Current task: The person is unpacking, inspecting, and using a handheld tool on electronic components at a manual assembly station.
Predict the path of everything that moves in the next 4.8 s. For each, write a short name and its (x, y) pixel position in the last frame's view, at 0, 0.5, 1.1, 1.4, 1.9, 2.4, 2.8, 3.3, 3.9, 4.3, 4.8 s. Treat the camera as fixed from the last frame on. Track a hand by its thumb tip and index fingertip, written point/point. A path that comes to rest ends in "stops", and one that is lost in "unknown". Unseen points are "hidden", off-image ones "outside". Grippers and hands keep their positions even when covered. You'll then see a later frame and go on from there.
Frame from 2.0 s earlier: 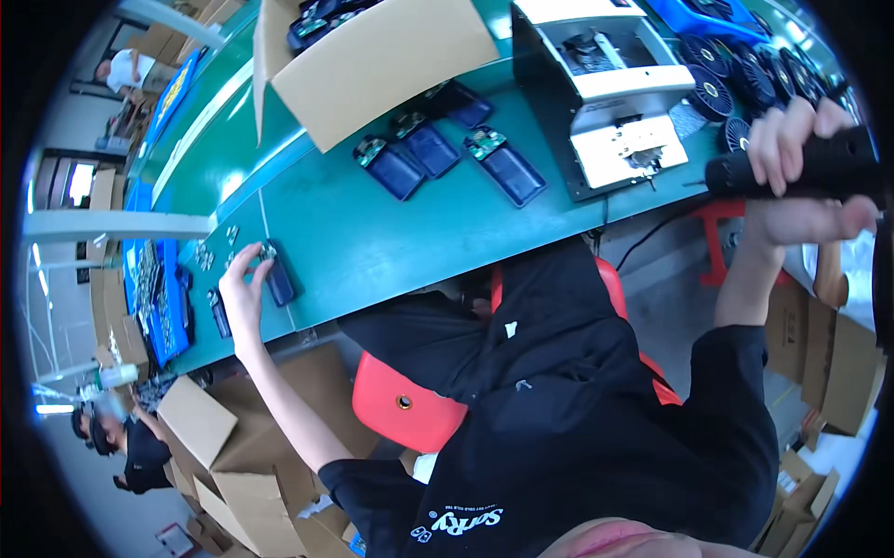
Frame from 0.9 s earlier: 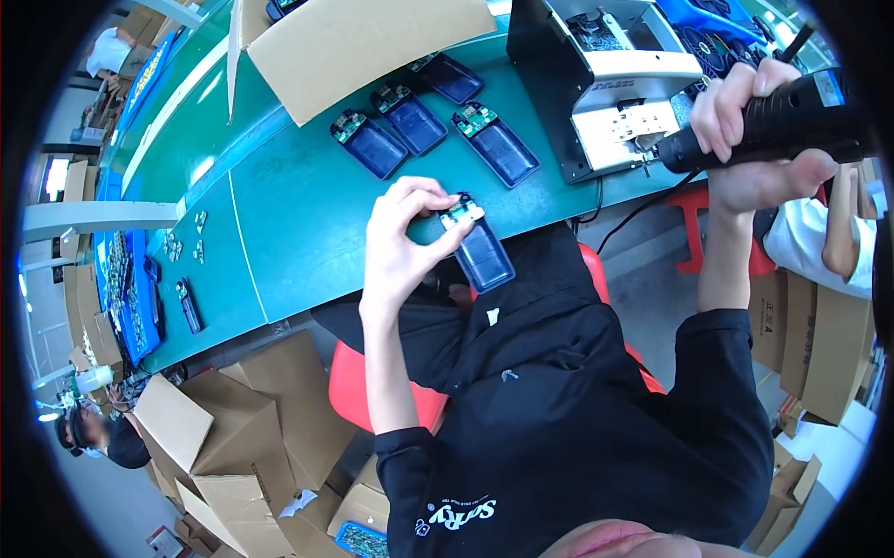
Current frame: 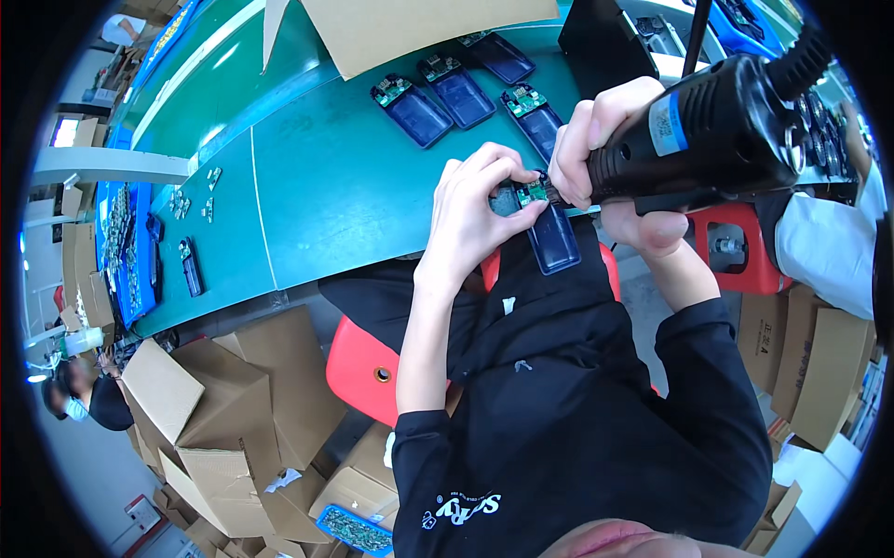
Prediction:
black electric screwdriver: (677, 139) (674, 147) (655, 141) (705, 171) (767, 216) (785, 223) (801, 223) (832, 170) (809, 146) (749, 156) (651, 126)
dark blue casing with circuit board: (548, 227) (548, 228) (545, 227) (495, 241) (371, 125) stops
dark blue casing with circuit board: (190, 268) (190, 268) (190, 268) (190, 268) (190, 268) (195, 265) (229, 270) (335, 245) (474, 232) (522, 224) (526, 225)
left hand: (536, 211)/(527, 184) (537, 207)/(527, 181) (539, 208)/(529, 181) (490, 216)/(481, 192) (338, 92)/(336, 77) (195, 258)/(188, 235) (225, 257)/(215, 239) (320, 232)/(303, 217) (457, 218)/(441, 195) (509, 208)/(495, 182) (510, 210)/(496, 185)
right hand: (706, 294)/(587, 135) (683, 247)/(587, 135) (665, 235)/(585, 127) (755, 263)/(672, 134) (787, 291)/(750, 189) (815, 263)/(781, 192) (833, 267)/(798, 189) unknown

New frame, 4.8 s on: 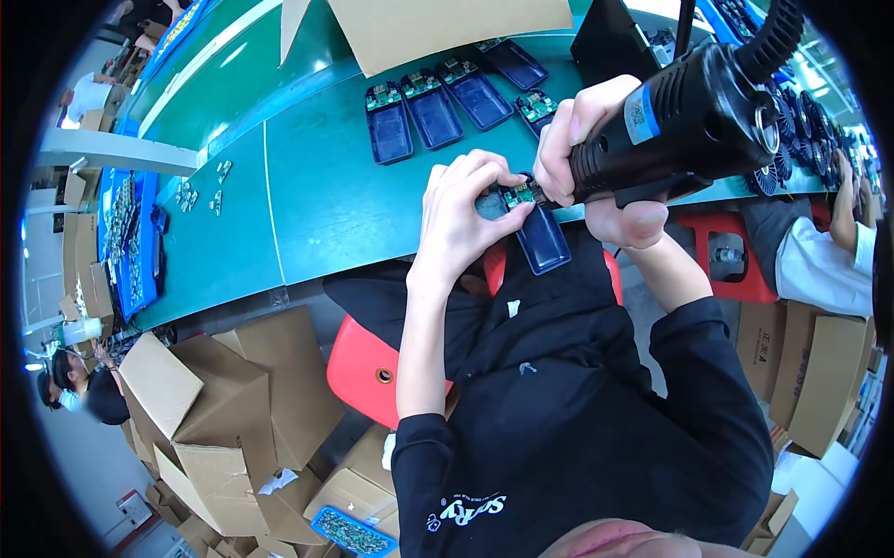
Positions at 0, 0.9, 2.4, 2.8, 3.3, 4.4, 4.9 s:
black electric screwdriver: (664, 133) (677, 145) (521, 124) (802, 107) (681, 47) (713, 40) (713, 40)
bunch of dark casings with circuit boards: (475, 95) (475, 95) (475, 95) (475, 95) (475, 95) (418, 115) (367, 144)
left hand: (521, 213)/(508, 188) (524, 213)/(512, 187) (506, 209)/(497, 188) (507, 204)/(493, 184) (516, 201)/(502, 181) (388, 110)/(362, 105) (337, 163)/(320, 151)
right hand: (671, 247)/(562, 119) (683, 286)/(569, 130) (557, 198)/(526, 132) (842, 124)/(787, 61) (688, 61)/(696, 43) (419, 130)/(441, 78) (372, 152)/(385, 111)

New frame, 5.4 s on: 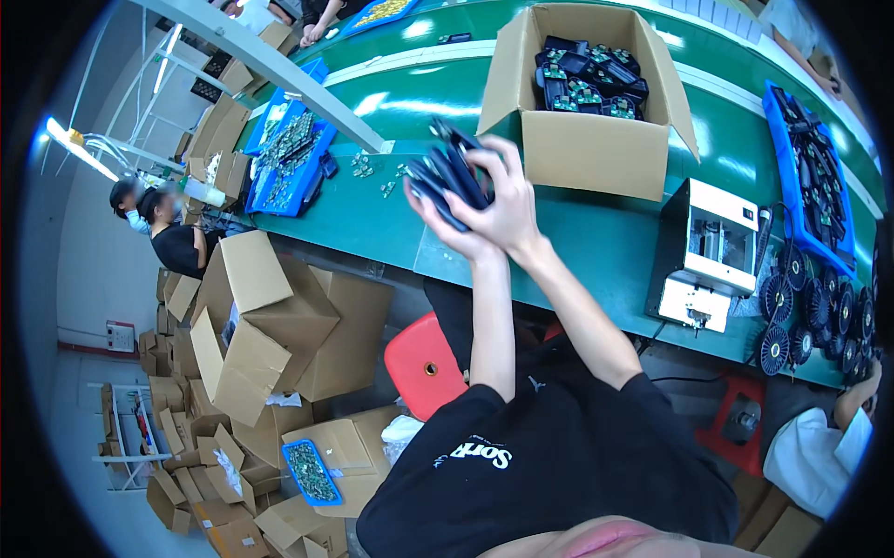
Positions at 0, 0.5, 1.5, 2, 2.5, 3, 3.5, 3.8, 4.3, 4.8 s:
bunch of dark casings with circuit boards: (453, 176) (558, 23) hidden hidden hidden hidden hidden hidden hidden hidden
clear plastic bag of casings: hidden hidden hidden hidden hidden hidden (257, 353) (257, 353) (260, 353) (271, 336)
left hand: (420, 200)/(411, 173) (532, 1)/outside (407, 284)/(407, 269) (357, 253)/(370, 256) (278, 260)/(293, 274) (260, 312)/(262, 323) (246, 341)/(244, 347) (219, 339)/(209, 340) (268, 337)/(268, 355) (279, 328)/(282, 333)
right hand: (451, 196)/(470, 159) (555, 6)/(582, 0) (481, 249)/(483, 251) (484, 253)/(485, 255) (503, 242)/(506, 244) (493, 230)/(496, 230) (497, 225)/(501, 227) (517, 227)/(523, 228) (513, 223)/(519, 224) (502, 232)/(505, 235)

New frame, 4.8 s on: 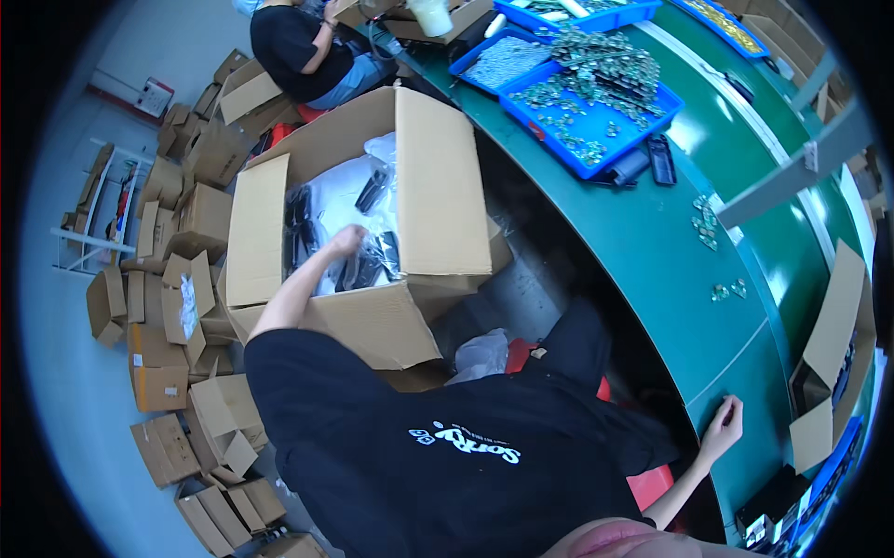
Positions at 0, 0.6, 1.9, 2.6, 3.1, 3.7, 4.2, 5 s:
clear plastic bag of casings: (366, 259) (324, 197) (659, 234) (668, 209) (674, 212) (678, 217) (692, 207) (683, 193)
bunch of empty dark casings: hidden hidden hidden hidden hidden (638, 242) (615, 200) (621, 203)
left hand: (365, 234)/(362, 239) (286, 151)/(304, 154) (657, 259)/(618, 208) (653, 220)/(612, 170) (658, 219)/(642, 182) (645, 216)/(632, 187) (656, 231)/(626, 186) (672, 234)/(634, 181)
right hand: (731, 399)/(727, 399) (680, 336)/(676, 326) (680, 237)/(679, 232) (693, 180)/(686, 182) (644, 229)/(660, 215) (644, 217)/(660, 203) (665, 207)/(682, 197) (689, 138)/(700, 136)

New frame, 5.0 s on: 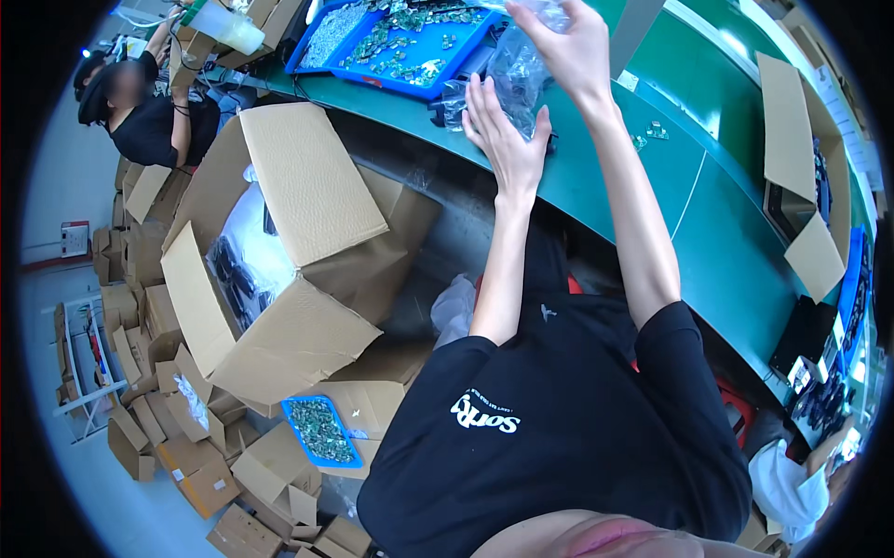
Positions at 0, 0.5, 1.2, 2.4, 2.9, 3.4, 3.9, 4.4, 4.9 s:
clear plastic bag of casings: (514, 67) (520, 72) (535, 81) (561, 45) (442, 362) (484, 450) (414, 463) hidden hidden
bunch of empty dark casings: (482, 112) (488, 117) (513, 134) (518, 113) stops
left hand: (553, 117)/(486, 85) (556, 123)/(493, 91) (504, 115)/(482, 105) (482, 141)/(440, 108) (445, 360)/(438, 353) (520, 452)/(487, 461) (281, 313)/(297, 325) (238, 248)/(219, 260) (232, 254)/(209, 264)
right hand: (512, 15)/(530, 9) outside (565, 62)/(575, 46) (570, 66)/(570, 36) (485, 361)/(464, 330) (530, 300)/(515, 277) (507, 301)/(492, 282) (569, 279)/(565, 273) (567, 291)/(562, 284)

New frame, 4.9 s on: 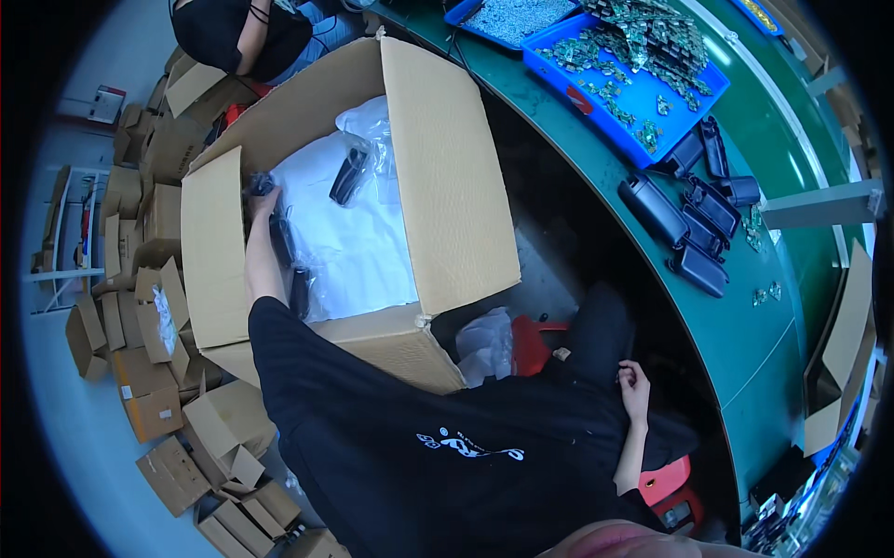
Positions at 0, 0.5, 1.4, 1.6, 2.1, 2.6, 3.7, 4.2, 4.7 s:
clear plastic bag of casings: (270, 206) (289, 182) (705, 263) (714, 248) (709, 216) (730, 184) (779, 176) (807, 212) (796, 199)
left hand: (278, 186)/(246, 185) (297, 181)/(287, 167) (697, 236)/(707, 215) (707, 218)/(715, 202) (678, 173)/(698, 162) (686, 149)/(722, 153) (710, 160)/(751, 179) (696, 222)/(655, 177) (706, 236)/(676, 178)
right hand: (622, 372)/(621, 363) (625, 376)/(623, 365) (699, 308)/(745, 261) (725, 289)/(744, 259) (761, 244)/(765, 226) (761, 204)/(760, 186) (812, 183)/(808, 164) (840, 231)/(845, 214) (840, 222)/(843, 207)

